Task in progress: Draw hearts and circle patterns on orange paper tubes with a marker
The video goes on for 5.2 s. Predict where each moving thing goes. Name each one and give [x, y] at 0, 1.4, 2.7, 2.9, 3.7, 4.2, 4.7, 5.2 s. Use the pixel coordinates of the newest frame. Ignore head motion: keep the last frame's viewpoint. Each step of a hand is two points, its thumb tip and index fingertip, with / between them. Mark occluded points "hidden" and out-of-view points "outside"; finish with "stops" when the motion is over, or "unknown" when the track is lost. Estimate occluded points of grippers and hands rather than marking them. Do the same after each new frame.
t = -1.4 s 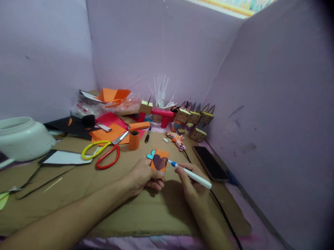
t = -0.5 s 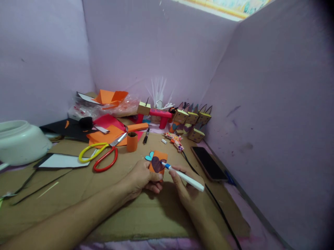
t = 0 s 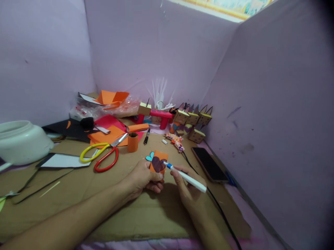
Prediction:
white marker with blue band: [186, 178] [178, 156] [177, 150] [176, 151] [193, 179] [190, 178] [191, 178] [189, 178]
left hand: [164, 177]/[163, 172] [169, 174]/[163, 175] [171, 174]/[164, 169] [170, 173]/[162, 170] [167, 173]/[162, 172] stops
right hand: [174, 172]/[171, 170] [166, 156]/[168, 149] [169, 151]/[171, 145] [170, 150]/[170, 144] [183, 171]/[180, 172] [179, 171]/[179, 169] [181, 174]/[180, 169] [180, 173]/[180, 171]

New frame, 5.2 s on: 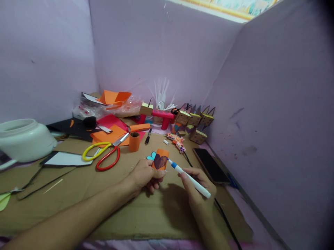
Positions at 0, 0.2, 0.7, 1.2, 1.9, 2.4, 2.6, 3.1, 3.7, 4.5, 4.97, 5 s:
right hand: [181, 173]/[181, 172] [181, 172]/[180, 172] [179, 175]/[178, 174] [181, 174]/[180, 173] [188, 171]/[185, 168] [184, 171]/[184, 169] [183, 171]/[181, 168] [184, 171]/[181, 169] [182, 173]/[180, 172] stops

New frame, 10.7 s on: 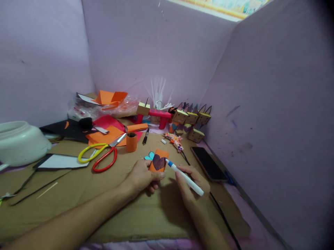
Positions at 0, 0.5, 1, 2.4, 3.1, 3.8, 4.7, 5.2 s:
orange paper tube with dark heart: [159, 162] [159, 163] [158, 162] [166, 171] [160, 163] stops
white marker with blue band: [185, 178] [184, 178] [186, 178] [185, 163] [196, 186] [189, 186] stops
left hand: [165, 174]/[160, 171] [166, 175]/[161, 172] [166, 173]/[159, 171] [174, 185]/[169, 179] [165, 174]/[161, 173] stops
right hand: [179, 173]/[176, 169] [177, 174]/[175, 170] [179, 173]/[177, 169] [177, 161]/[179, 156] [186, 181]/[183, 178] [182, 181]/[176, 177] stops

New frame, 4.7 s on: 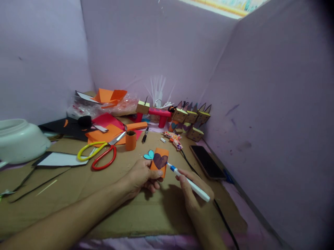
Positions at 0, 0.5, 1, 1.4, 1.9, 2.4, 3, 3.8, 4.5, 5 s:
orange paper tube with dark heart: [160, 162] [160, 163] [160, 162] [160, 163] [161, 163] [162, 164] [158, 160] [160, 162] [158, 157] [155, 152]
white marker with blue band: [189, 183] [187, 183] [186, 182] [185, 184] [185, 185] [186, 184] [191, 157] [166, 146] [167, 145] [175, 144]
left hand: [166, 173]/[161, 172] [166, 173]/[162, 171] [167, 174]/[162, 172] [166, 176]/[163, 172] [165, 178]/[163, 173] [165, 178]/[164, 172] [164, 172]/[159, 168] [167, 174]/[163, 170] [165, 170]/[159, 166] [157, 164]/[155, 153]
right hand: [181, 178]/[176, 173] [180, 178]/[175, 174] [179, 178]/[174, 174] [179, 179]/[173, 177] [178, 180]/[171, 178] [179, 179]/[173, 176] [186, 152]/[184, 146] [171, 145]/[163, 141] [169, 145]/[164, 140] [170, 147]/[170, 136]

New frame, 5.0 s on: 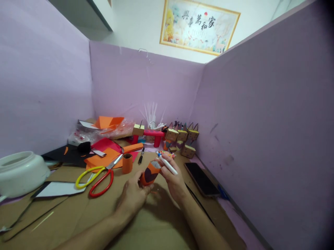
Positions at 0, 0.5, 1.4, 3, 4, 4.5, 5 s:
orange paper tube with dark heart: [150, 174] [155, 175] [151, 154] [152, 151] [151, 152] [162, 168] [149, 167]
white marker with blue band: [167, 164] [166, 166] [155, 144] [183, 164] [154, 142] [167, 153] [161, 155]
long curled orange paper: [133, 147] [133, 147] [131, 148] [129, 134] [156, 215] stops
left hand: [153, 185]/[151, 174] [152, 187]/[150, 175] [128, 162]/[124, 151] [123, 138]/[121, 138] [143, 199]/[144, 182] [151, 172]/[157, 178] [147, 179]/[149, 179]
right hand: [162, 168]/[162, 157] [158, 172]/[161, 158] [152, 149]/[150, 142] [175, 166]/[179, 155] [151, 147]/[151, 139] [162, 157]/[162, 151] [163, 158]/[158, 151]

